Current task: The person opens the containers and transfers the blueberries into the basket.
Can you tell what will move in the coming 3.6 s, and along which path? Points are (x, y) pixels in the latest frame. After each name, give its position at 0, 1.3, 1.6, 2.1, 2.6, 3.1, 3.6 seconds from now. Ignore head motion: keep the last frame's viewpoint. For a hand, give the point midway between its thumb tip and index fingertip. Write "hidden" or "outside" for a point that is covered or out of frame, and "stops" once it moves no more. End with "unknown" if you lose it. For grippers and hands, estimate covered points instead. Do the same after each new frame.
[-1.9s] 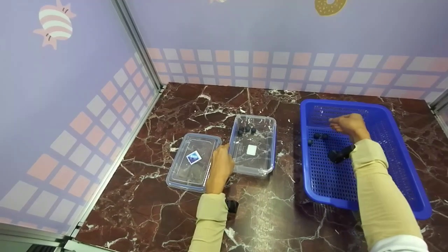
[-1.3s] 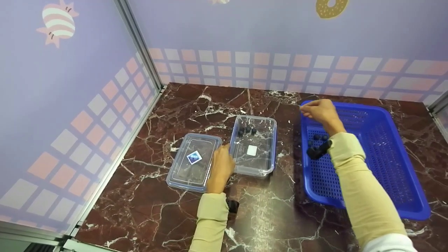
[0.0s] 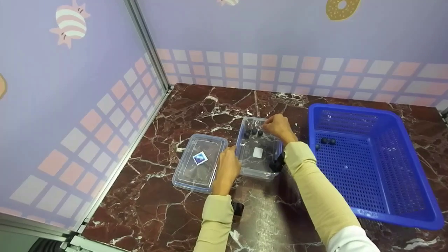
dark blueberry: (260, 133) hidden (257, 130) (257, 127) (272, 117) (294, 111) (321, 113)
right hand: (261, 124) (259, 130) (257, 128) (257, 124) (270, 114) (292, 108) (321, 111)

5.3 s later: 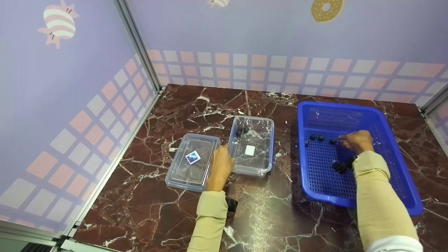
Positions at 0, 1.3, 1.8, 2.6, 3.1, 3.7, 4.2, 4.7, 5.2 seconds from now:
dark blueberry: (239, 133) (239, 133) (239, 133) (237, 137) (239, 133) (257, 118) (282, 109) (313, 113) (333, 131)

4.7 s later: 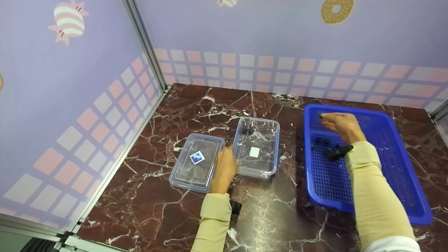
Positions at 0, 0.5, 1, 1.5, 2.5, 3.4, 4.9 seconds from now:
dark blueberry: (321, 116) (341, 135) (342, 141) (336, 135) stops
right hand: (318, 113) (338, 132) (340, 137) (342, 133) (291, 105) (253, 122) (251, 126)

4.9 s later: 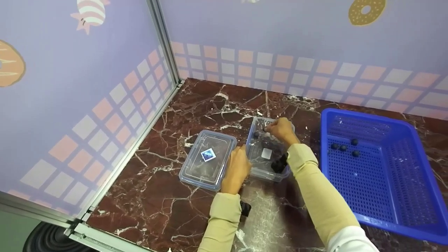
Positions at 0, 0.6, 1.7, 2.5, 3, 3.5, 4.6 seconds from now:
dark blueberry: (266, 129) (287, 117) (361, 141) (363, 152) (362, 144) stops
right hand: (265, 127) (284, 115) (358, 138) (362, 149) (357, 116) (298, 109) (257, 132)

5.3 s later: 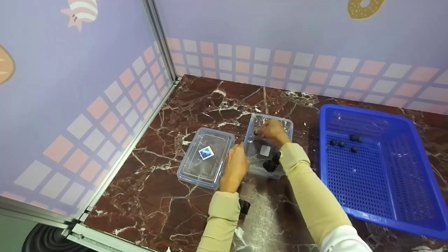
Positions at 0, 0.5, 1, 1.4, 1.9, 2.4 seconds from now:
dark blueberry: (256, 132) (273, 121) (291, 118) (320, 114) (338, 139) (339, 157)
right hand: (255, 130) (272, 119) (289, 115) (317, 110) (337, 134) (337, 151)

